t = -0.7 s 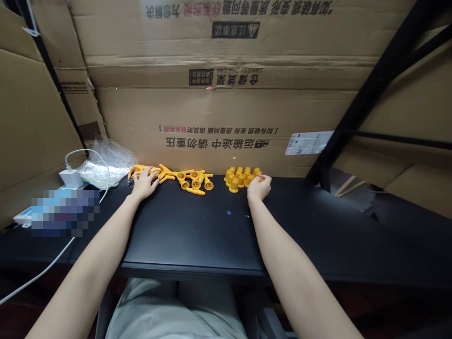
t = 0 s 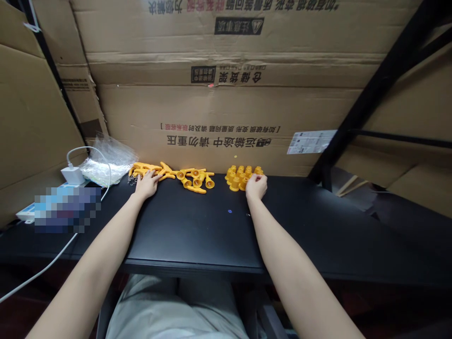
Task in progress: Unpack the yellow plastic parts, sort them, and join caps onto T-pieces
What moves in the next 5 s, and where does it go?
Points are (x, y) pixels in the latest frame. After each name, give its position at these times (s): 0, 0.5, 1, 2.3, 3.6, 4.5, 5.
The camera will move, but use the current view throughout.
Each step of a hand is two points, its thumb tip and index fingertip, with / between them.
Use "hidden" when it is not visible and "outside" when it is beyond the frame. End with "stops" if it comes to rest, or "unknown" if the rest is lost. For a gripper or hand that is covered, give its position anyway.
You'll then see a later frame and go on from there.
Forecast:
yellow T-handle corkscrew: hidden hidden hidden hidden (171, 166) (173, 178) (149, 162)
yellow plastic cap: hidden hidden hidden hidden (190, 180) (191, 179) (208, 171)
left hand: (157, 180)/(163, 176) (158, 180)/(163, 175) (170, 181)/(175, 173) (187, 177)/(191, 174) (171, 176)/(178, 167) (176, 182)/(177, 177) (153, 171)/(156, 165)
right hand: (254, 175)/(253, 177) (247, 174)/(246, 179) (246, 173)/(246, 178) (205, 175)/(204, 179) (187, 182)/(185, 177) (193, 180)/(190, 178) (208, 174)/(205, 170)

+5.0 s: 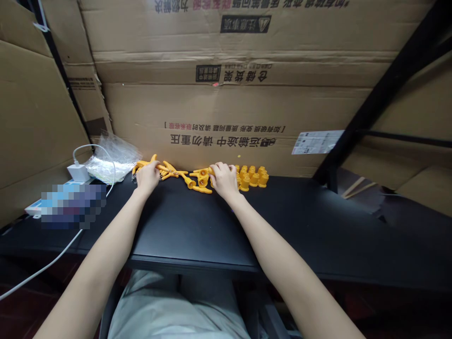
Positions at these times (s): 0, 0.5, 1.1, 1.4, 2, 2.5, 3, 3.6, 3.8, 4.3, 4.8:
yellow plastic cap: (211, 170) (211, 169) (259, 177) (255, 183) stops
yellow T-handle corkscrew: (182, 173) (182, 173) (182, 173) (182, 173) (182, 173) (182, 173) (173, 165) (178, 173) stops
yellow plastic cap: (191, 184) (191, 184) (191, 184) (191, 184) (191, 184) (191, 184) (189, 178) (195, 176) stops
left hand: (156, 169)/(159, 164) (153, 177)/(155, 166) (156, 176)/(153, 167) (157, 178)/(158, 175) (158, 180)/(160, 181) (164, 180)/(165, 180) (171, 176)/(177, 166) (180, 177)/(182, 172) (181, 180)/(182, 175) (180, 180)/(183, 175) (177, 178)/(179, 173)
right hand: (211, 173)/(208, 169) (210, 172)/(208, 166) (257, 176)/(260, 174) (254, 183)/(256, 179) (238, 165)/(237, 163) (188, 189)/(187, 181) (193, 183)/(187, 179) (196, 179)/(194, 175) (200, 176)/(197, 175) stops

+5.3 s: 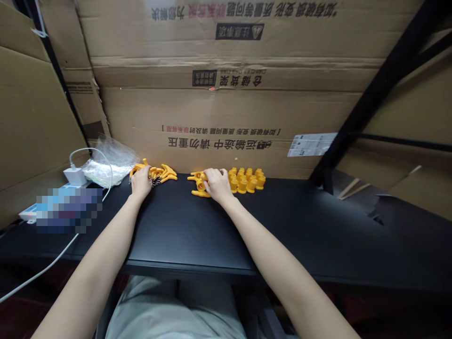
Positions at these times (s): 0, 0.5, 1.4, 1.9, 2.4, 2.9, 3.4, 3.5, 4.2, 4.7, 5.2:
yellow plastic cap: (205, 176) (203, 177) (211, 170) (275, 179) (272, 183) (259, 182) (262, 187) stops
yellow T-handle corkscrew: hidden hidden hidden hidden hidden hidden hidden hidden (190, 176) (182, 169) (172, 168)
left hand: (150, 175)/(152, 167) (158, 178)/(155, 169) (158, 178)/(153, 168) (158, 179)/(153, 169) (157, 178)/(154, 170) (157, 177)/(154, 170) (162, 178)/(158, 169) (163, 179)/(159, 170) (161, 180)/(160, 173) (166, 179)/(166, 169) (174, 177)/(177, 169)
right hand: (205, 179)/(203, 176) (205, 180)/(202, 177) (209, 172)/(209, 167) (269, 178)/(273, 177) (267, 180)/(267, 182) (254, 181)/(254, 181) (244, 170)/(242, 169) (228, 171)/(226, 170) (198, 181)/(193, 176) (198, 180)/(196, 182) (190, 182)/(188, 176)

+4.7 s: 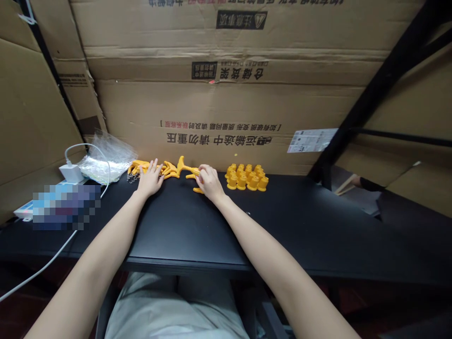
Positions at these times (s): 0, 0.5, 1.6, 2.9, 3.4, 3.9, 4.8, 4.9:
yellow T-handle corkscrew: (181, 166) (171, 165) (139, 163) (145, 166) hidden hidden hidden hidden
yellow plastic cap: (196, 171) (190, 175) (217, 164) hidden hidden (234, 189) stops
yellow T-handle corkscrew: hidden hidden hidden (192, 177) (192, 177) (192, 177) (189, 170) (184, 167)
left hand: (165, 176)/(165, 165) (173, 173)/(176, 166) (149, 169)/(151, 164) (161, 177)/(159, 168) (161, 179)/(160, 171) (162, 180)/(164, 181) (165, 179)/(168, 172) (169, 178)/(172, 167)
right hand: (198, 176)/(196, 179) (189, 178)/(188, 173) (215, 167)/(215, 159) unknown

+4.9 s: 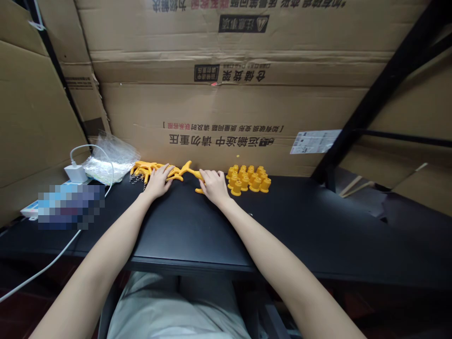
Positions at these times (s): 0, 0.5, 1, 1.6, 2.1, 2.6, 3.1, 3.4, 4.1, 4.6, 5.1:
yellow T-handle corkscrew: (186, 168) (177, 174) (177, 177) (178, 178) (156, 168) (148, 167) (149, 166) hidden hidden hidden hidden
yellow plastic cap: (200, 175) (194, 179) (195, 178) (200, 176) (218, 166) (253, 175) (246, 191) stops
yellow T-handle corkscrew: (201, 190) (201, 190) (201, 190) (201, 190) (201, 190) (201, 190) (201, 190) (201, 190) (200, 191) (191, 194) (192, 193)
left hand: (172, 179)/(174, 168) (177, 179)/(181, 172) (179, 180)/(180, 174) (179, 182)/(180, 174) (162, 174)/(165, 169) (163, 176)/(156, 166) (164, 175)/(158, 166) (166, 178)/(160, 168) (167, 179)/(164, 169) (179, 180)/(180, 177) (194, 193)/(190, 193)
right hand: (201, 180)/(198, 171) (194, 182)/(191, 176) (194, 181)/(193, 176) (202, 177)/(198, 175) (216, 169)/(217, 166) (249, 173)/(253, 173) (248, 189)/(247, 186) (243, 174)/(244, 173) (199, 186)/(201, 190) (198, 183)/(193, 185) (200, 187)/(192, 185)

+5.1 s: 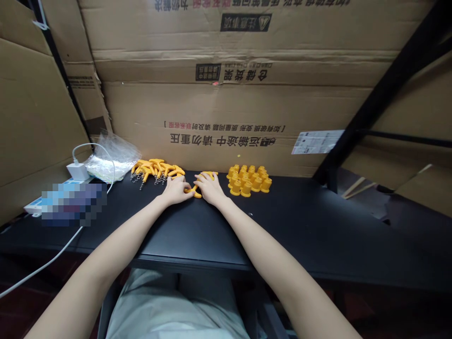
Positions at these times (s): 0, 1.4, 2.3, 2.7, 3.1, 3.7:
yellow T-handle corkscrew: (192, 192) (180, 176) (179, 178) (177, 177) (153, 168) (151, 164)
yellow plastic cap: (198, 180) (198, 176) (199, 177) (206, 173) stops
left hand: (195, 192)/(190, 192) (181, 180)/(183, 171) (182, 183)/(183, 175) (179, 181)/(179, 174) (161, 174)/(158, 172) (158, 173)/(159, 164)
right hand: (200, 187)/(193, 184) (198, 177)/(194, 173) (198, 180)/(196, 175) (207, 175)/(203, 172) stops

